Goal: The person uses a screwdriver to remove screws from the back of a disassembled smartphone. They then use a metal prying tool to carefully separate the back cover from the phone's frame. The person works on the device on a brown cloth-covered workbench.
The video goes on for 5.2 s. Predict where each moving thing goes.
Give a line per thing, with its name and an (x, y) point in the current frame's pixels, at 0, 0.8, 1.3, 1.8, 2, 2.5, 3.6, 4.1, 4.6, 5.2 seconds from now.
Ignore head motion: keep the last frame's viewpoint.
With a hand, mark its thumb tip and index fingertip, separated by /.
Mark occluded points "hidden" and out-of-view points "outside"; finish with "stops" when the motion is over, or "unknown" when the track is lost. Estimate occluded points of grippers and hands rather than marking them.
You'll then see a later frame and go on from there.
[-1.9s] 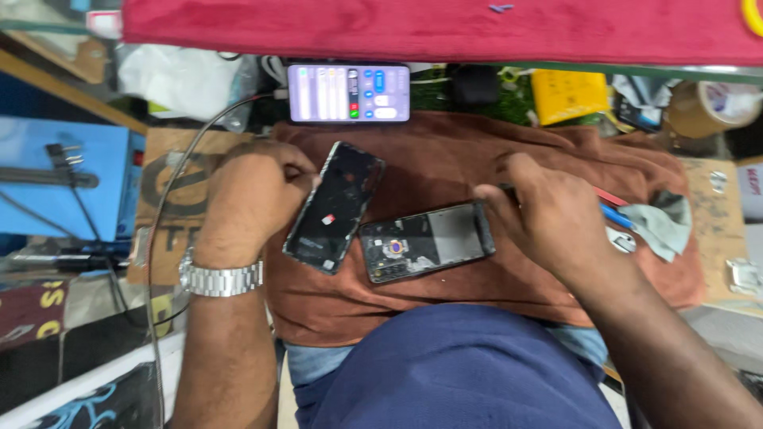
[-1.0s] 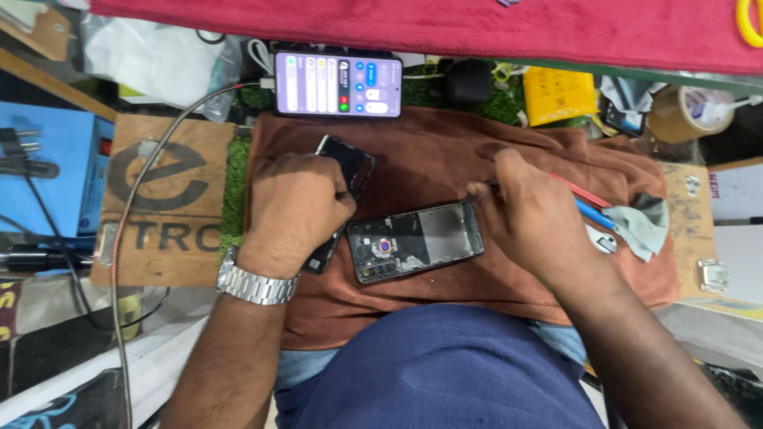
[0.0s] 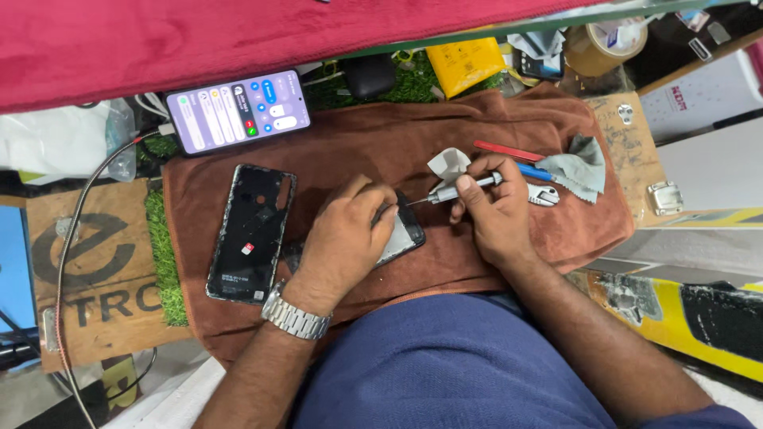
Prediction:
opened black smartphone with exposed battery: (360, 243) (357, 238) (358, 238) (363, 239) (359, 237) (356, 242) (353, 248) (353, 248) (398, 223) (370, 225)
gray precision screwdriver: (459, 189) (445, 201) (448, 199) (462, 185) (455, 189) (428, 221) (424, 221) hidden hidden (461, 206)
left hand: (397, 209)/(391, 201) (399, 213)/(395, 205) (398, 215)/(396, 207) (406, 242)/(398, 204) (404, 282)/(405, 237) (416, 279)/(408, 231) (267, 249)/(261, 246) (272, 234)/(257, 232) (424, 222)/(412, 217) (414, 230)/(414, 225)
right hand: (461, 180)/(471, 175) (443, 210)/(455, 189) (445, 213)/(455, 182) (446, 203)/(490, 140) (437, 209)/(472, 148) (430, 237)/(428, 204) (434, 220)/(423, 191) (427, 235)/(391, 197) (454, 201)/(447, 177) (462, 193)/(456, 178)

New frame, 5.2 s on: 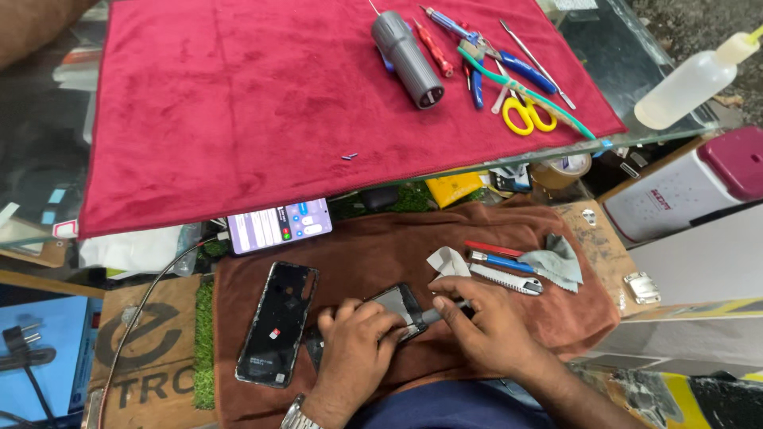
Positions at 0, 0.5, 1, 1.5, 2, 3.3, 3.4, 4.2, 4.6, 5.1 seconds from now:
opened black smartphone with exposed battery: (365, 328) (363, 332) (350, 335) (350, 339) (351, 341) (348, 345) (348, 345) (348, 345) (348, 345) (352, 338)
gray precision screwdriver: (439, 312) (432, 316) (428, 319) (433, 325) (431, 336) (422, 335) (405, 338) (417, 337) (421, 344) (429, 333)
left hand: (402, 333)/(402, 328) (397, 331)/(394, 324) (388, 335)/(387, 329) (388, 340)/(383, 338) (401, 355)/(398, 340) (264, 335)/(266, 327) (258, 340)/(258, 334) (270, 328)/(277, 331) (358, 329)/(350, 324) (382, 347)/(380, 342)
right hand: (438, 301)/(434, 288) (434, 324)/(423, 294) (422, 321)/(419, 302) (424, 331)/(422, 312) (426, 347)/(414, 331) (417, 335)/(412, 322) (406, 346)/(381, 314) (410, 338)/(399, 316) (420, 353)/(403, 321) (413, 335)/(417, 323)

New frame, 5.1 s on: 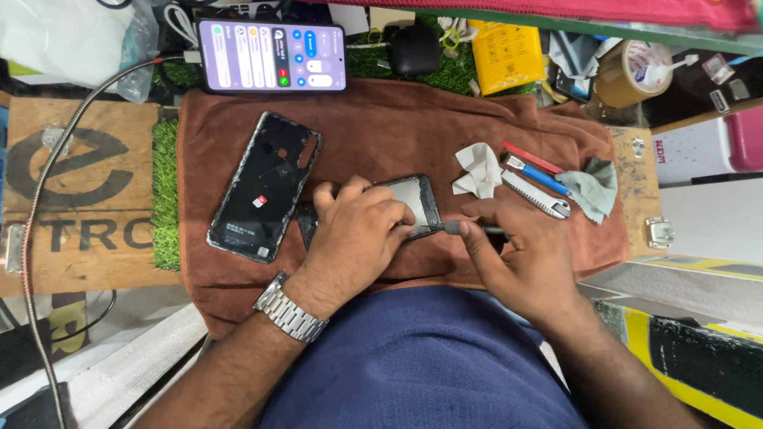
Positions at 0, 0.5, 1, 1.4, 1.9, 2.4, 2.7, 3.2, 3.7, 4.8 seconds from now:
opened black smartphone with exposed battery: (370, 217) (369, 217) (370, 217) (371, 216) (372, 215) (372, 216) (377, 215) (379, 214) (433, 253) (428, 280)
gray precision screwdriver: (467, 228) (456, 222) (448, 194) (439, 181) hidden hidden hidden (460, 198) (476, 215) (476, 215)
white metal utility knife: (536, 195) (536, 195) (536, 195) (536, 195) (536, 195) (536, 195) (536, 195) (536, 195) (550, 187) (515, 255)
left hand: (410, 233)/(407, 227) (413, 225)/(406, 222) (418, 221)/(421, 198) (416, 226)/(415, 200) (415, 242)/(411, 209) (414, 241)/(407, 177) (417, 241)/(409, 187) (419, 244)/(404, 170) (468, 215)/(445, 198) (352, 232)/(424, 196)
right hand: (461, 226)/(466, 213) (460, 233)/(453, 209) (454, 206)/(449, 185) (448, 193)/(443, 144) (437, 182)/(447, 168) (439, 186)/(434, 156) (444, 201)/(423, 160) (483, 208)/(488, 190) (545, 202)/(555, 185) (526, 261)/(496, 244)

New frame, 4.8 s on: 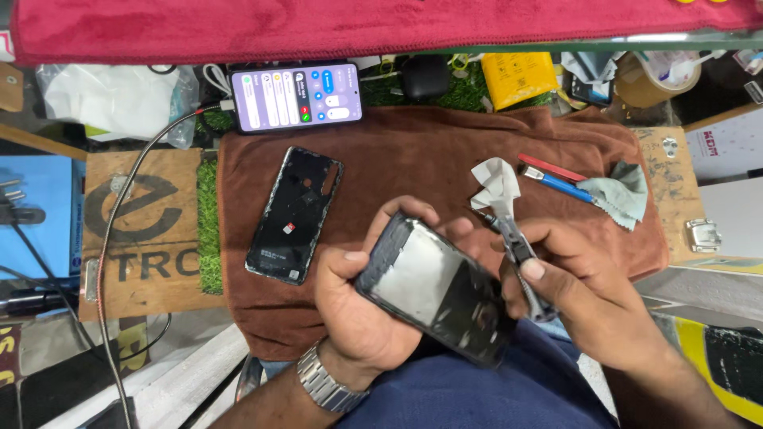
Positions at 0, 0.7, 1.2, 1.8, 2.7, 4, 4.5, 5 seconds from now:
opened black smartphone with exposed battery: (435, 290) (472, 265) (481, 269) (494, 283) (497, 288) stops
white metal utility knife: (522, 262) (507, 252) (492, 253) (503, 268) (511, 270) (513, 270) (509, 297) (511, 286)
left hand: (358, 248)/(424, 212) (376, 172)/(419, 226) (378, 149)/(423, 235) (423, 155)/(440, 241) (441, 158)/(447, 241) (438, 159)/(441, 246) (440, 158)/(440, 238) (437, 158)/(436, 246)
right hand: (533, 268)/(504, 253) (479, 256)/(463, 220) (473, 254)/(460, 235) (492, 277)/(466, 251) (479, 271)/(481, 251) (481, 269)/(474, 252) (490, 301)/(466, 273) (479, 286)/(473, 267)

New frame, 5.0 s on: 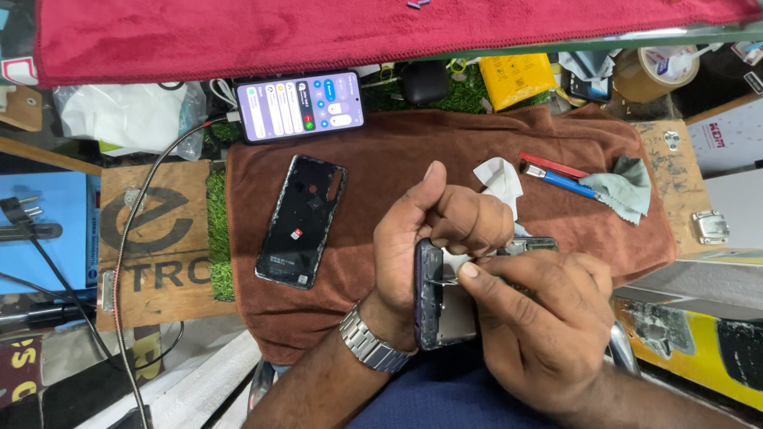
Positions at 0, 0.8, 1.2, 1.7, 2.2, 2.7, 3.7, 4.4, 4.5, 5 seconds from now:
white metal utility knife: (503, 285) (502, 283) (500, 293) (502, 308) (505, 295) (503, 289) (487, 310) (495, 292) stops
left hand: (427, 163)/(431, 249) (428, 163)/(433, 240) (435, 168)/(437, 244) (434, 167)/(433, 240) (437, 167)/(434, 241) (437, 164)/(436, 234) (428, 165)/(429, 232) stops
right hand: (475, 286)/(467, 268) (470, 284)/(462, 265) (466, 291)/(463, 276) (482, 316)/(459, 291) (486, 298)/(465, 274) (479, 292)/(463, 271) (456, 313)/(451, 297) (460, 293)/(454, 275) stops

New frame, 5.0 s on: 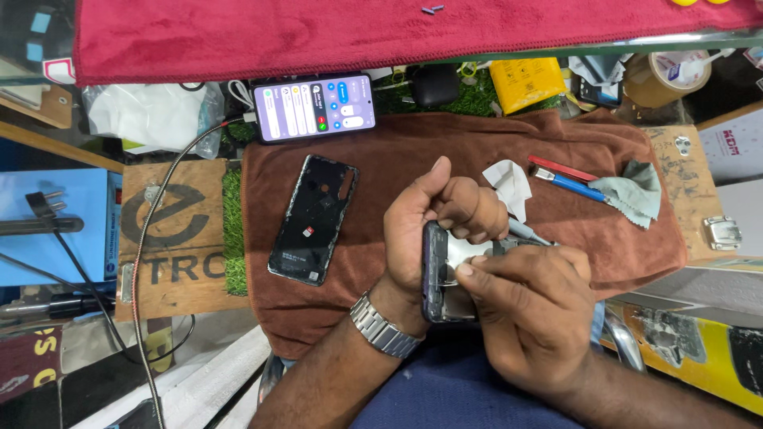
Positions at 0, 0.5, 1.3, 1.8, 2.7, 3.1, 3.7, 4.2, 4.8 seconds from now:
opened black smartphone with exposed battery: (486, 275) (483, 274) (475, 257) (467, 262) (468, 263) stops
white metal utility knife: (501, 282) (480, 324) (562, 233) (489, 269) (478, 287) (480, 281) (488, 276) (482, 288) (481, 292)
left hand: (437, 161)/(438, 223) (438, 158)/(437, 219) (525, 207)/(522, 203) (369, 138)/(433, 191) (373, 141)/(421, 198) (374, 142)/(428, 200) (389, 140)/(433, 209) (383, 144)/(432, 202) (389, 141)/(439, 204)
right hand: (469, 285)/(464, 270) (461, 335)/(446, 320) (544, 231)/(555, 205) (462, 269)/(460, 254) (455, 287)/(438, 277) (457, 282)/(448, 267) (464, 275)/(459, 265) (448, 291)/(444, 277) (464, 294)/(448, 280)

